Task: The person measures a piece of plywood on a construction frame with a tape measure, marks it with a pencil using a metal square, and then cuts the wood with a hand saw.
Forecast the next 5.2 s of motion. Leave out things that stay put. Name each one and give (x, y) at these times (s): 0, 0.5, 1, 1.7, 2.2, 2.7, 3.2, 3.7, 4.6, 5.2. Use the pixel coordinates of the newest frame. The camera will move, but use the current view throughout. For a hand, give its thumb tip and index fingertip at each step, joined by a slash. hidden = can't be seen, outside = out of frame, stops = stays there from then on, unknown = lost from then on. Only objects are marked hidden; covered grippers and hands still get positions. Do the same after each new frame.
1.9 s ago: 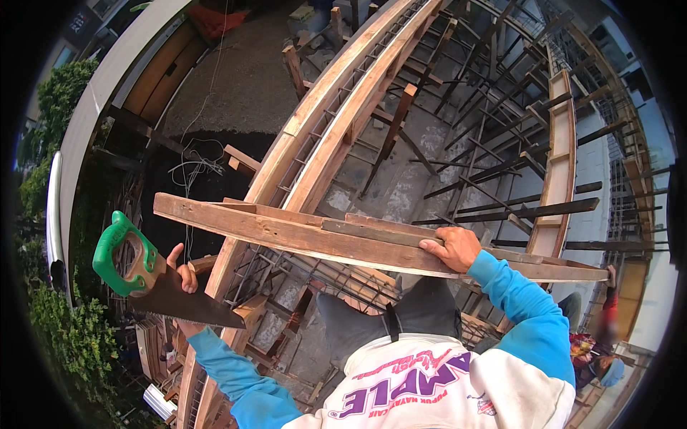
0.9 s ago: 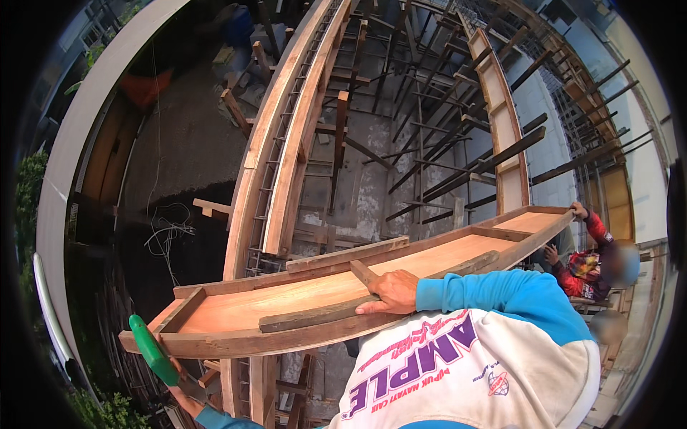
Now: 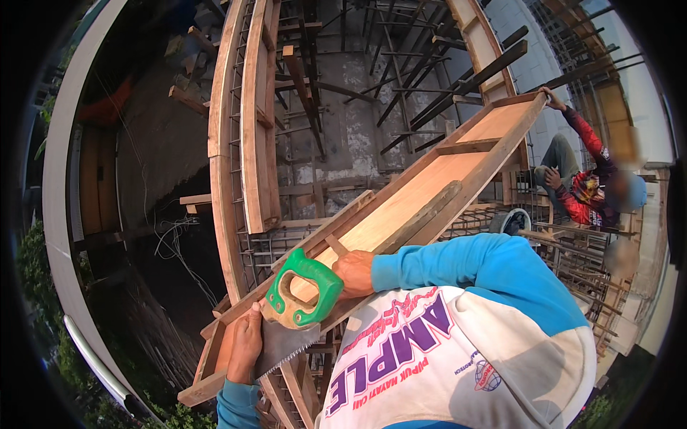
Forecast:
hand saw with green handle: (288, 325) (315, 321) (290, 330) (250, 380) (273, 377) (275, 364) (258, 351) (217, 374) (290, 323) (282, 322)
plywood panel with timber frame: (381, 231) (398, 212) (368, 226) (286, 229) (244, 226) (246, 259) (237, 262) (217, 274) stops
left hand: (255, 306)/(267, 315) (283, 305)/(285, 330) (265, 307)/(269, 325) (211, 376)/(226, 372) (247, 389)/(262, 383) (252, 376)/(268, 375) (237, 364)/(252, 371) (207, 390)/(214, 384) (279, 319)/(277, 309) (266, 314)/(273, 309)
right hand: (330, 304)/(346, 282) (358, 290)/(358, 268) (418, 198)/(431, 200) (285, 211)/(312, 200) (213, 244)/(232, 221) (220, 242)/(234, 223) (208, 244)/(223, 223) (185, 243)/(195, 222) (160, 232)/(160, 227) (156, 226)/(157, 223)

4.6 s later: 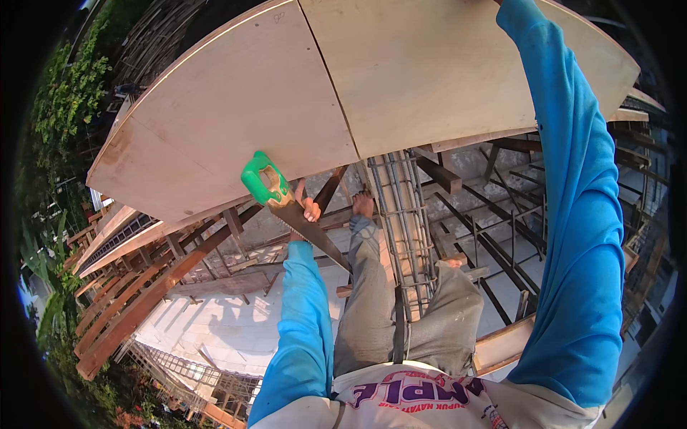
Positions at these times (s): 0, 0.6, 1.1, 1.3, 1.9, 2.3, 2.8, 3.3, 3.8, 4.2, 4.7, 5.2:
hand saw with green handle: (288, 211) (282, 194) (293, 195) (292, 200) (301, 198) (306, 200) (314, 245) (303, 190) (310, 183) (329, 183) (311, 183) (348, 205)
plywood panel with timber frame: (360, 80) (364, 83) (370, 82) (360, 83) (364, 81) (364, 84) (359, 106) (360, 90) (356, 96) (347, 100) (346, 97) (360, 107)
left hand: (286, 188)/(303, 182) (284, 162)/(300, 174) (298, 168)/(313, 168) (294, 172)/(309, 171) (291, 166)/(299, 165) (302, 178)/(312, 183) (311, 202)/(324, 211) (305, 181)/(314, 193) (306, 180)/(319, 188) (304, 165)/(319, 167) (313, 175)/(318, 181) (335, 194)/(345, 201)
right hand: outside outside outside outside outside outside outside (422, 2)/(425, 6) (413, 9)/(418, 8) (420, 8)/(424, 5) (417, 14)/(421, 7) (431, 20)/(433, 10)

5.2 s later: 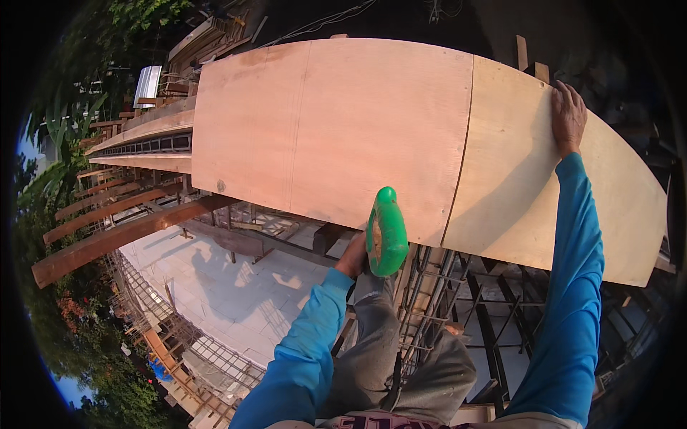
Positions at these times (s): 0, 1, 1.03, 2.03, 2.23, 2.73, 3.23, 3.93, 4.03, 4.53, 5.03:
hand saw with green handle: (384, 245) (483, 174) (492, 150) (519, 110) (518, 112) (526, 112) (523, 108) (517, 121) (522, 121) (510, 127) (527, 114)
left hand: (376, 227)/(383, 238) (500, 147)/(486, 67) (487, 119)/(466, 27) (296, 157)/(278, 135) (298, 158)/(279, 135) (301, 159)/(281, 134) (299, 158)/(280, 132) (282, 161)/(272, 134) (285, 158)/(274, 132) (287, 163)/(273, 132) (293, 161)/(276, 135)
right hand: (556, 92)/(562, 82) (495, 277)/(513, 262) (498, 264)/(521, 256) (499, 192)/(516, 188) (499, 191)/(517, 189) (502, 192)/(521, 190) (498, 188)/(517, 183) (493, 178)/(511, 172) (497, 174)/(516, 167) (472, 181)/(496, 178) (489, 179)/(513, 164)

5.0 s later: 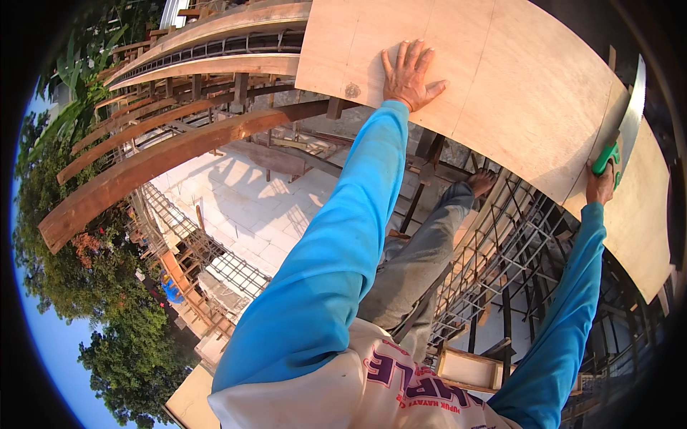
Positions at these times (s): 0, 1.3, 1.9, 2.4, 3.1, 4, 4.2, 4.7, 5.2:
hand saw with green handle: (628, 129) (629, 138) (487, 63) (486, 69) (437, 39) (421, 32) (422, 37) (416, 42) (418, 35)
left hand: (446, 84)/(432, 51) (443, 84)/(431, 50) (442, 86)/(430, 53) (443, 85)/(434, 55) (378, 69)/(365, 39) (372, 66)/(359, 37) (372, 67)/(359, 38) unknown
right hand: (590, 161)/(607, 158) (600, 165)/(606, 171) (458, 117)/(469, 123) (455, 120)/(462, 126) (401, 91)/(408, 100) (391, 95)/(400, 97) (387, 99)/(397, 102) (379, 107)/(390, 109) (379, 103)/(391, 106)

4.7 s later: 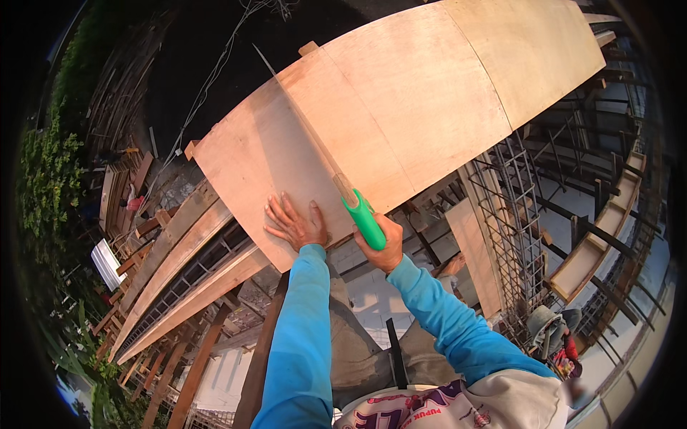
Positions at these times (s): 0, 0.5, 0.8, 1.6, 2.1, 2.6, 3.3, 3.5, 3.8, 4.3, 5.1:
hand saw with green handle: (327, 161) (330, 159) (322, 169) (346, 154) (336, 151) (333, 147) (379, 128) (382, 129) (366, 98) (363, 82) (466, 89)
right hand: (358, 233)/(367, 227) (359, 234)/(369, 228) (327, 248)/(338, 244) (370, 225)/(383, 190) (368, 233)/(376, 197) (370, 226)/(378, 188) (410, 208)/(422, 174) (413, 206)/(426, 175) (401, 170)/(409, 136) (395, 140)/(403, 107) (430, 143)/(443, 110)

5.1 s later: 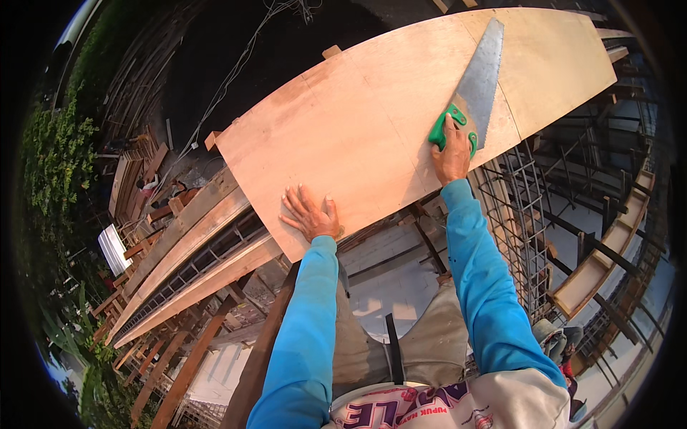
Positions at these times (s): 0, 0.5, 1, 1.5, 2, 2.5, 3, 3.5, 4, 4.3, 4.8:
teal tape measure: hidden hidden hidden (539, 342) hidden hidden hidden hidden (527, 342) (514, 314) (486, 298)
left hand: (330, 200)/(301, 184) (312, 191)/(288, 181) (295, 171)/(271, 162) (351, 180)/(321, 152) (336, 158)/(301, 143) (353, 169)/(312, 151) (357, 173)/(315, 153) (359, 179)/(328, 152) (383, 188)/(388, 165) (395, 187)/(396, 170) (474, 276)/(461, 255)
right hand: (438, 147)/(450, 116) (362, 209)/(375, 186) (505, 297)/(506, 294) (531, 349)/(529, 350) (533, 346)/(532, 349) (532, 346)/(529, 348) (535, 349)/(534, 356) (533, 365)/(537, 371) (529, 343)/(531, 338) (514, 314)/(517, 304) (479, 300)/(489, 284)

